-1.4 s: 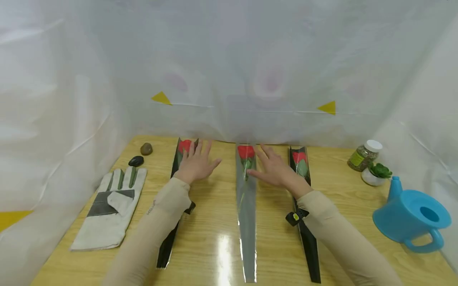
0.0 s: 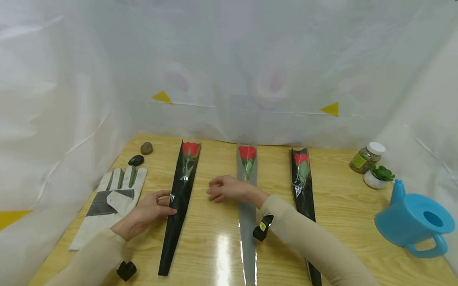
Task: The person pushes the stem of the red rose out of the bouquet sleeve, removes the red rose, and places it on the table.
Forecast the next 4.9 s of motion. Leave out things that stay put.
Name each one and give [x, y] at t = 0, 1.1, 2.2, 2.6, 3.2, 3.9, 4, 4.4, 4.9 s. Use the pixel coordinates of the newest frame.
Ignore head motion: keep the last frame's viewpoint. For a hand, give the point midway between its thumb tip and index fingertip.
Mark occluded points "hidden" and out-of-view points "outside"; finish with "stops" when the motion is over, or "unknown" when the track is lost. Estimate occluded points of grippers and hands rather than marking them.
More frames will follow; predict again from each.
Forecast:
black bouquet sleeve: [180, 199] [204, 189] [225, 175] [226, 176] [225, 178] [225, 176] [226, 174] [229, 172] [229, 168]
red rose with round leaves: [187, 168] [219, 161] [244, 152] [248, 150] [249, 148] [253, 147] [254, 145] [257, 140] [262, 135]
left hand: [177, 201] [195, 200] [196, 207] [201, 206] [210, 204] [212, 203] [212, 203] [205, 210] [199, 209]
right hand: [210, 187] [219, 168] [243, 154] [242, 156] [236, 163] [236, 162] [238, 159] [245, 152] [249, 147]

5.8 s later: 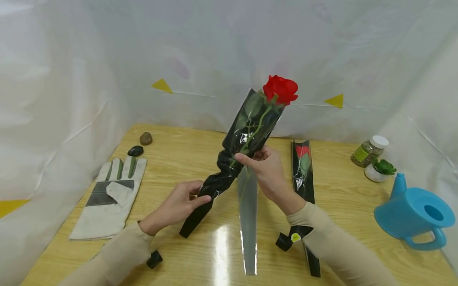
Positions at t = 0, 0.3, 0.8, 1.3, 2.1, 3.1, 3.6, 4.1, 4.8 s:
red rose with round leaves: [259, 124] [257, 125] [253, 124] [256, 122] [267, 115] [266, 111] [246, 103] [243, 104] [269, 97]
left hand: [211, 200] [213, 199] [210, 198] [214, 197] [206, 206] [216, 196] [219, 191] [219, 189] [220, 202]
right hand: [241, 152] [239, 153] [233, 158] [234, 156] [248, 142] [246, 141] [231, 151] [227, 159] [244, 142]

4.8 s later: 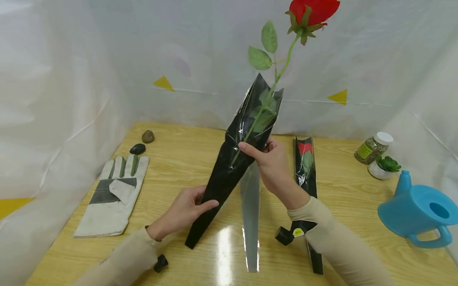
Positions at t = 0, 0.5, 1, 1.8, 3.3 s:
black bouquet sleeve: [233, 160] [229, 161] [223, 171] [218, 183] [183, 202]
red rose with round leaves: [270, 94] [280, 101] [260, 116] [260, 132] [330, 124]
left hand: [222, 200] [216, 184] [222, 186] [214, 203] [183, 204]
right hand: [245, 140] [241, 147] [228, 167] [268, 127] [346, 116]

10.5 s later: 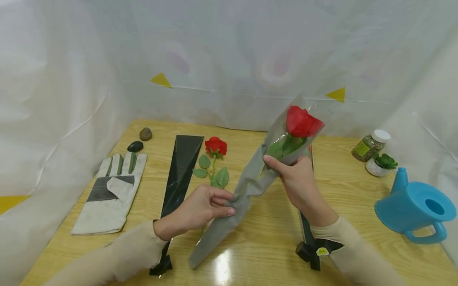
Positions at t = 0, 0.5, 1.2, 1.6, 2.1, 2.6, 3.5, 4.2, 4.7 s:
grey translucent bouquet sleeve: [255, 178] [252, 181] [255, 179] [262, 175] [265, 174] [264, 173] [255, 179] [256, 175] [262, 175]
red rose with long leaves: [285, 147] [287, 150] [296, 148] [302, 144] [306, 139] [306, 139] [296, 139] [304, 136] [308, 131]
right hand: [273, 148] [269, 155] [273, 153] [278, 150] [283, 146] [284, 146] [268, 160] [272, 158] [279, 151]

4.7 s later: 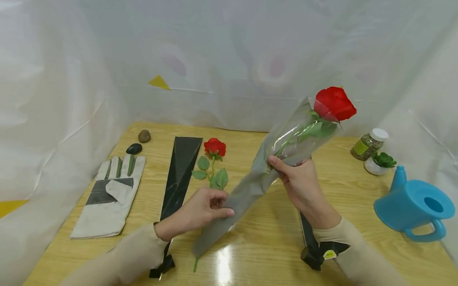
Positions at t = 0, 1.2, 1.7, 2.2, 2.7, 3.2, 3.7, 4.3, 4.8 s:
grey translucent bouquet sleeve: [260, 175] [251, 176] [250, 176] [260, 169] [255, 169] [250, 171] [245, 174] [249, 171] [240, 177]
red rose with long leaves: [306, 130] [301, 122] [302, 122] [312, 115] [308, 116] [298, 117] [294, 118] [307, 115] [294, 120]
left hand: [232, 213] [236, 205] [239, 202] [228, 210] [234, 206] [242, 200] [244, 193] [234, 204] [241, 196]
right hand: [277, 151] [263, 157] [259, 162] [272, 153] [267, 157] [257, 165] [250, 169] [258, 163] [248, 169]

